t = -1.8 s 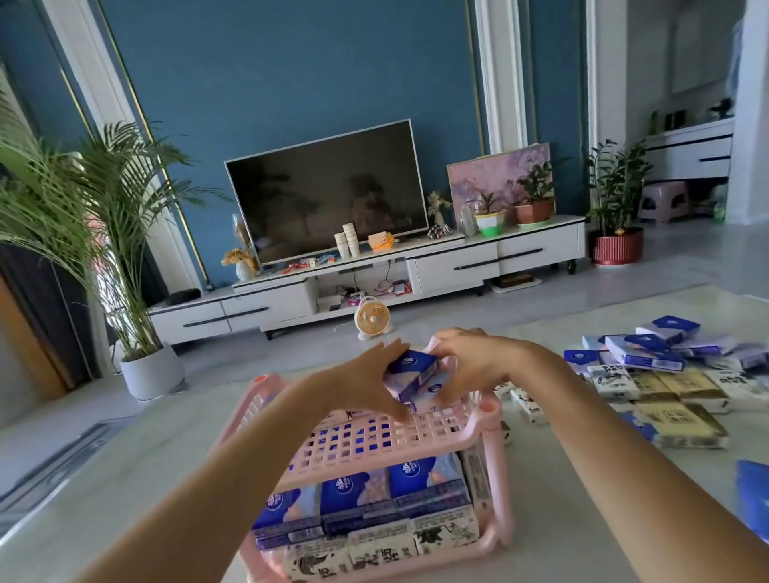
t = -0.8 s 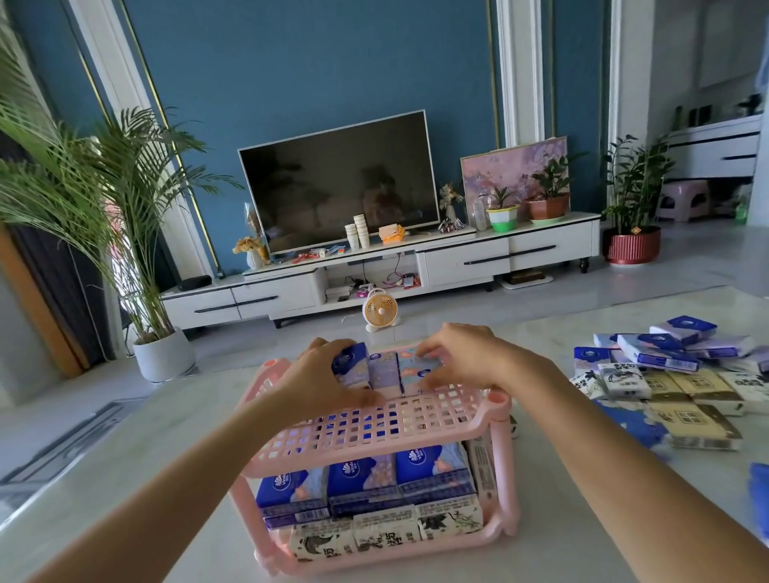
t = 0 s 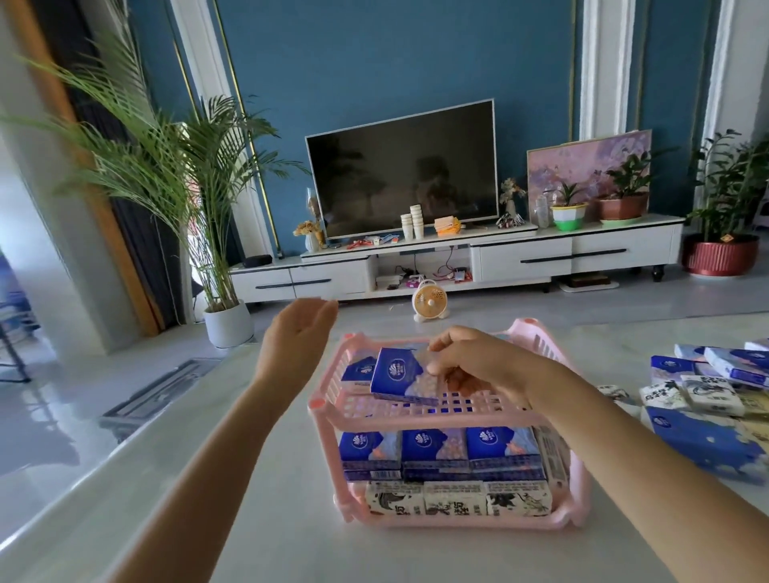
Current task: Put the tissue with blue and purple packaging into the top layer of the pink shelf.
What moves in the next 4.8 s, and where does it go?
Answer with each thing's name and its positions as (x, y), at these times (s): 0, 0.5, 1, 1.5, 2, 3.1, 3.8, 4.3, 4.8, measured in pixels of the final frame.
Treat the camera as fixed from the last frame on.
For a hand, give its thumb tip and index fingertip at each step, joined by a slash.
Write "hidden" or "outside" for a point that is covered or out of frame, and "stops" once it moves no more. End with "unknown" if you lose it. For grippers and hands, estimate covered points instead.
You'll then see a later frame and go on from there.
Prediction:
blue and purple tissue pack: (405, 376) (382, 400) (371, 398) (365, 394) hidden (360, 396) stops
blue and purple tissue pack: hidden hidden hidden hidden hidden hidden hidden outside (691, 275)
left hand: (339, 301)/(333, 301) (341, 368)/(340, 350) (337, 346)/(349, 353) (341, 349)/(353, 357) (415, 375)/(396, 337) (535, 310)/(557, 300) outside outside (685, 255)/(698, 261)
right hand: (428, 367)/(421, 358) (391, 379)/(395, 394) (369, 397)/(378, 381) (365, 385)/(381, 374) (511, 376)/(493, 346) (722, 300)/(710, 301) outside outside outside

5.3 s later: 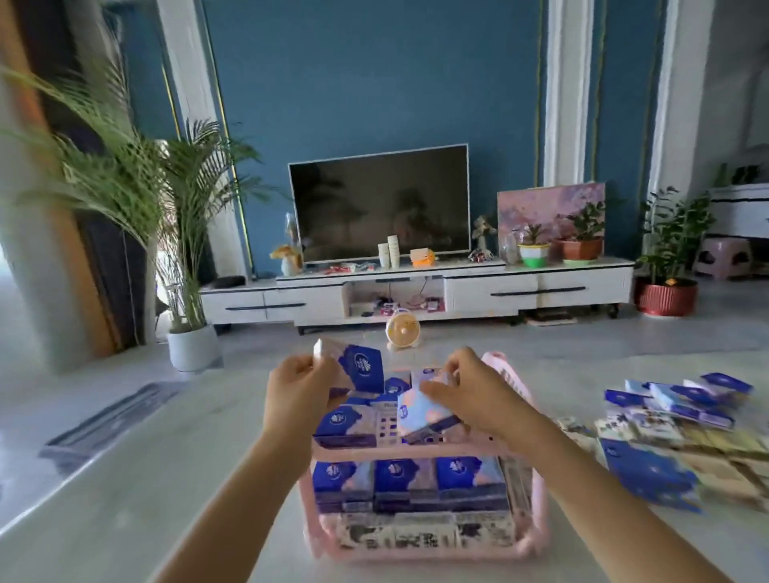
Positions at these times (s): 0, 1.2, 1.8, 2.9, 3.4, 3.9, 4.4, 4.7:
blue and purple tissue pack: (350, 365) (436, 380) (477, 419) stops
left hand: (334, 359)/(342, 370) (422, 376)/(424, 380) (405, 387)/(403, 371) (392, 409)/(394, 384) (383, 380)/(390, 388) (352, 348)/(368, 341) (390, 372)/(395, 376) (390, 355)/(398, 351)
right hand: (419, 374)/(438, 367) (442, 400)/(425, 355) (484, 421)/(465, 408) (405, 381)/(415, 360) (407, 372)/(415, 381) (411, 364)/(413, 344) (415, 414)/(415, 377) (438, 359)/(437, 340)

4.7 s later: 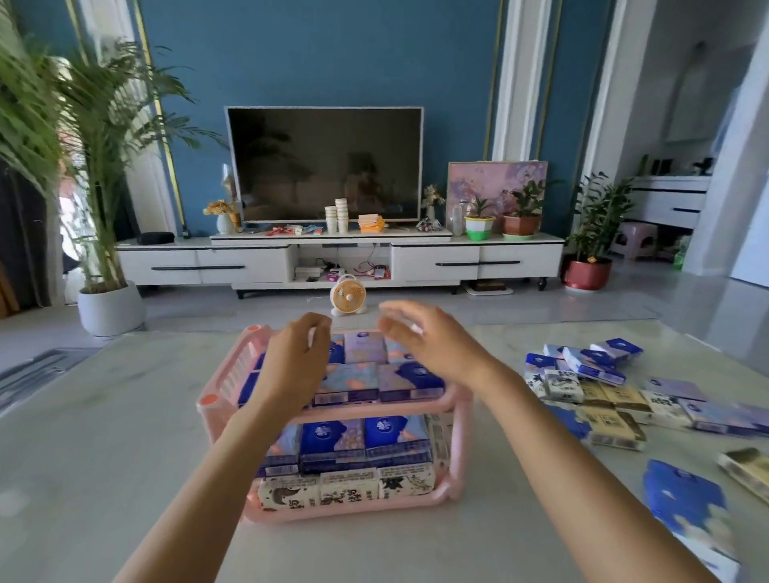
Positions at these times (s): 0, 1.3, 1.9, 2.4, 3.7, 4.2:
light blue floral tissue pack: hidden (592, 354) (621, 314) (389, 256) (275, 347) (273, 344)
purple floral tissue pack: hidden (655, 386) (658, 323) (457, 267) (314, 345) (319, 342)
left hand: (321, 318)/(331, 315) (606, 381)/(605, 364) (626, 323)/(619, 333) (384, 248)/(382, 228) (286, 352)/(286, 322) (289, 397)/(306, 342)
right hand: (370, 322)/(372, 304) (635, 386)/(661, 375) (660, 309)/(653, 308) (457, 270)/(459, 240) (302, 340)/(308, 323) (347, 398)/(341, 319)

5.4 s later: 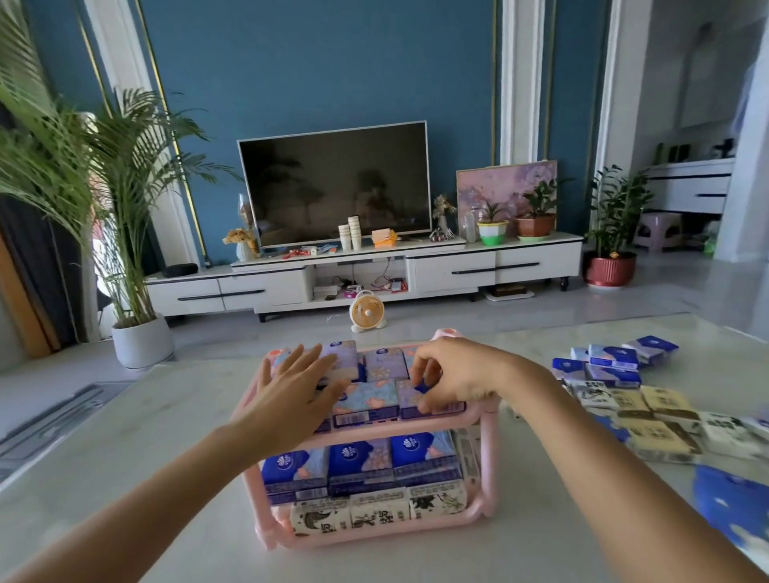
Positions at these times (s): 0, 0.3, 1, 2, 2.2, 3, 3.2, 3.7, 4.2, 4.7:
light blue floral tissue pack: hidden hidden outside (670, 297) (475, 271) (303, 331) (324, 327) (418, 321) (418, 350) (420, 352)
purple floral tissue pack: outside outside outside (719, 340) (549, 317) (376, 347) (380, 358) stops
left hand: (345, 376)/(341, 345) (526, 357)/(518, 319) outside/(760, 387) (701, 295)/(660, 248) (499, 264)/(475, 241) (325, 313)/(298, 301) (345, 305)/(315, 299) (345, 299)/(341, 309) (282, 392)/(286, 344) (299, 388)/(289, 353)
right hand: (414, 409)/(409, 383) (575, 322)/(574, 325) outside (711, 354)/(728, 328) (556, 331)/(553, 311) (356, 340)/(391, 343) (409, 321)/(397, 328) (432, 315)/(424, 308) (432, 335)/(431, 332) (416, 339)/(411, 334)

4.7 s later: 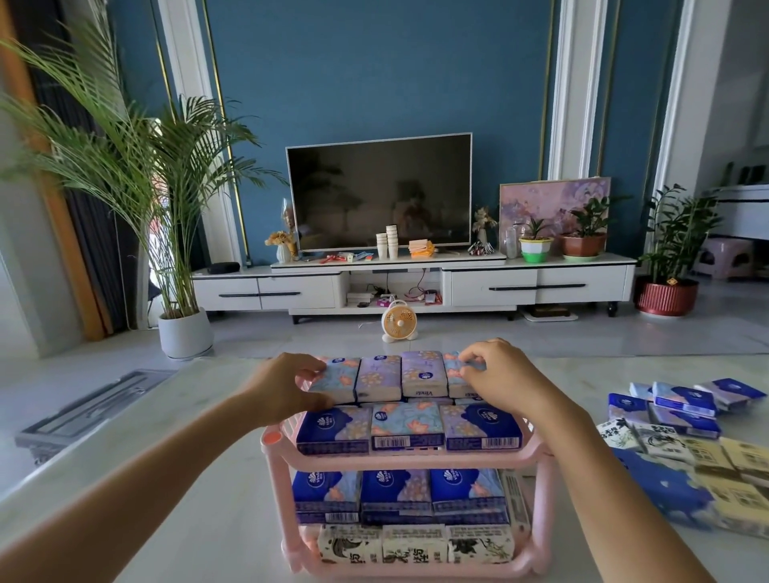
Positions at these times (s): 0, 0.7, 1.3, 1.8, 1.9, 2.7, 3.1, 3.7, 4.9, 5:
yellow and gold tissue pack: outside outside outside outside outside outside outside (493, 306) (338, 412) (339, 413)
light blue floral tissue pack: outside outside outside outside outside outside outside (543, 320) (399, 410) (399, 410)
left hand: (333, 400)/(325, 362) (387, 393)/(374, 348) (373, 339)/(361, 312) (733, 447)/(766, 459) (757, 493)/outside outside outside (564, 322)/(494, 287) (335, 405)/(345, 377) (337, 403)/(343, 380)
right hand: (461, 360)/(454, 353) (402, 351)/(415, 355) (433, 301)/(434, 301) outside outside outside outside (511, 341)/(504, 298) (397, 417)/(384, 388) (397, 415)/(388, 390)

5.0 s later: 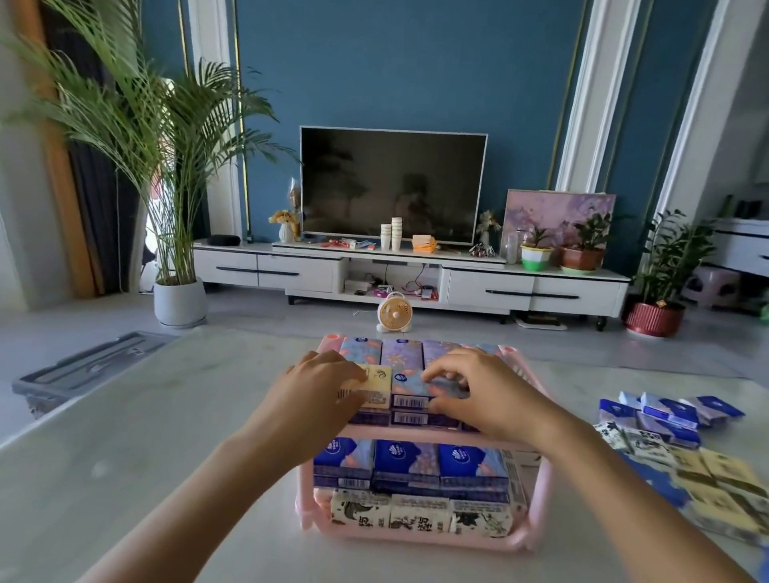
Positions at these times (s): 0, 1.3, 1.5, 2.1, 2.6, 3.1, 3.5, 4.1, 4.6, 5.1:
light blue floral tissue pack: (668, 411) (668, 411) (670, 411) (674, 410) (709, 339) (418, 342) (402, 329) (400, 332) (423, 360) (400, 390)
blue and purple tissue pack: (713, 409) (713, 409) (713, 409) (708, 406) (747, 341) (487, 365) (484, 391) (497, 401) (492, 391) hidden
left hand: (367, 376)/(371, 356) (734, 460)/(719, 422) (703, 431)/(700, 389) (676, 423)/(658, 400) (730, 356)/(685, 327) (434, 357)/(409, 326) (419, 343)/(387, 307) (418, 343)/(390, 305) (436, 369)/(421, 352) (363, 323)/(365, 347)
right hand: (422, 394)/(412, 370) outside (746, 427)/(750, 402) (696, 405)/(702, 395) (702, 310)/(713, 328) (466, 353)/(502, 350) (452, 365)/(503, 346) (493, 405)/(484, 386) (485, 381)/(481, 341) (404, 377)/(398, 346)

